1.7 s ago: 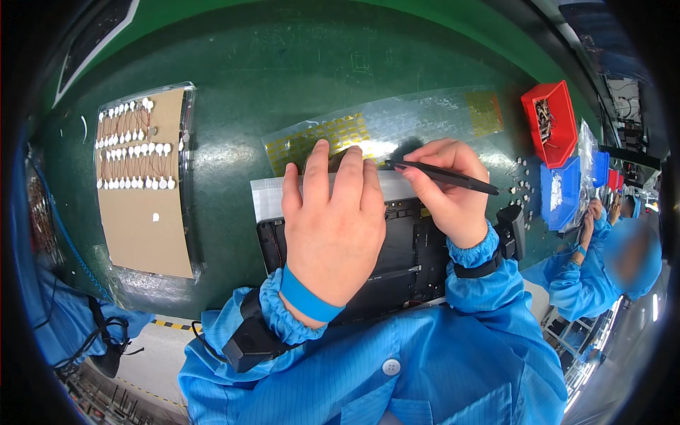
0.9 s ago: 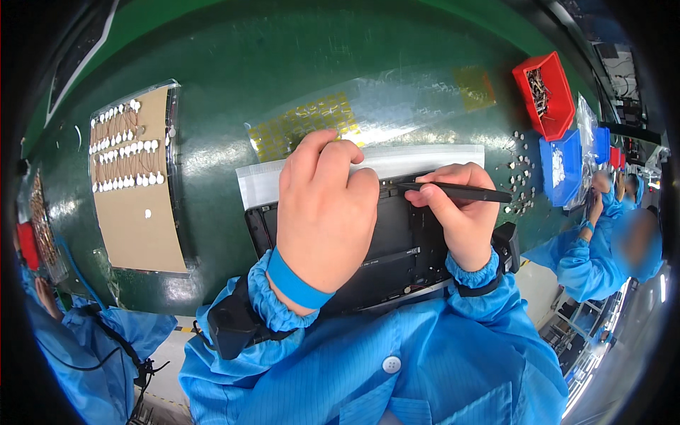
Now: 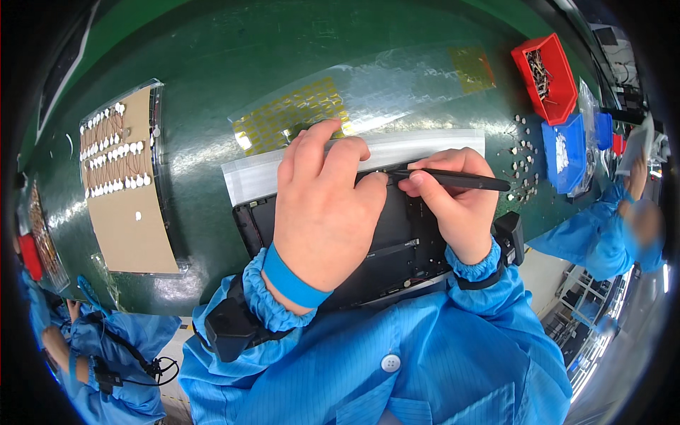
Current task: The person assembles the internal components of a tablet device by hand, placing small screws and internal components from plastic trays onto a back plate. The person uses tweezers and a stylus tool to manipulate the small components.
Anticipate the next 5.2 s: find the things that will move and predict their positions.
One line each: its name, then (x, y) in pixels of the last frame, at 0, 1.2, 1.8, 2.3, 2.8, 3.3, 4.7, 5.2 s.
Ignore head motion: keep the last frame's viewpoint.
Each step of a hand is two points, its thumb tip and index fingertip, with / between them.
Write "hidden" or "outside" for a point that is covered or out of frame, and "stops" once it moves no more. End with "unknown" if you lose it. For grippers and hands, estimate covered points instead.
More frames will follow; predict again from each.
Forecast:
black tweezers: (450, 178) (518, 191) (485, 191) (538, 214) (504, 256) (501, 252) (504, 259) (516, 207)
black tablet back plate with white sheet: (361, 239) (361, 233) (391, 240) (386, 175) outside outside stops
black tablet back plate with white sheet: hidden (566, 34) (566, 34) (566, 34) (566, 34) (566, 34) outside outside
left hand: (356, 194)/(374, 178) (310, 177)/(335, 167) (356, 171)/(370, 107) (311, 90)/(310, 78) outside outside outside unknown
right hand: (415, 177)/(427, 168) (494, 177)/(487, 170) (468, 191)/(473, 185) (529, 198)/(525, 185) (493, 235)/(497, 231) (490, 239)/(486, 231) (494, 241)/(495, 240) (517, 209)/(525, 195)

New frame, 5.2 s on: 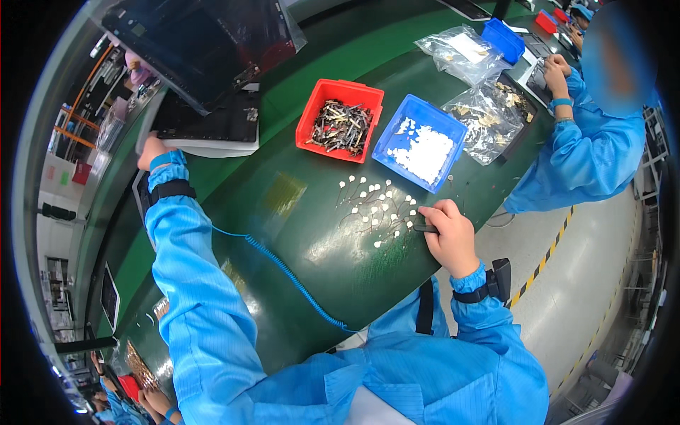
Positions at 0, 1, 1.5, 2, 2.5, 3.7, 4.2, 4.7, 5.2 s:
black tweezers: (427, 228) (457, 231) (369, 310) (348, 335) (339, 335) (358, 84) (310, 239) (311, 240) (268, 252)
black tablet back plate with white sheet: (210, 120) (274, 348) (289, 329) (286, 331) (288, 326) stops
left hand: (165, 139)/(153, 132) (272, 274)/(280, 266) (273, 267)/(269, 259) (266, 286)/(267, 284) (267, 285)/(268, 284) (272, 295)/(271, 294) (272, 294)/(271, 293) (272, 295)/(270, 293) (259, 300)/(254, 283)
right hand: (433, 227)/(425, 213) (431, 229)/(431, 224) (354, 318)/(354, 314) (349, 338)/(342, 333) (346, 335)/(347, 329) (350, 97)/(355, 92) (305, 252)/(308, 248) (308, 250)/(310, 243) (259, 266)/(260, 261)

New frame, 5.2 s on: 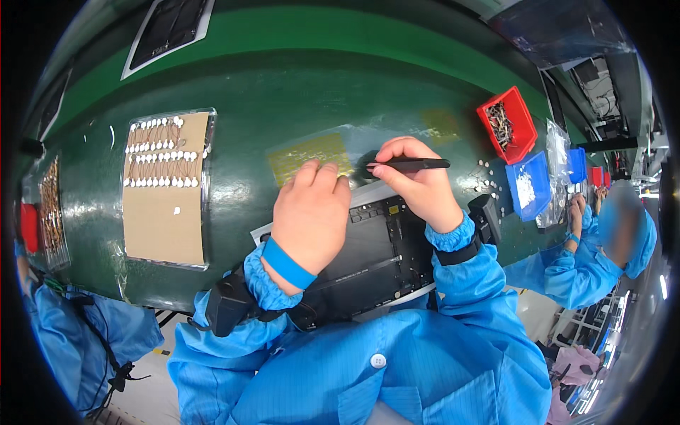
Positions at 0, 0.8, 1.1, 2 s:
black tweezers: (410, 165) (402, 176) stops
right hand: (378, 169)/(384, 165) (373, 181)/(383, 174) stops

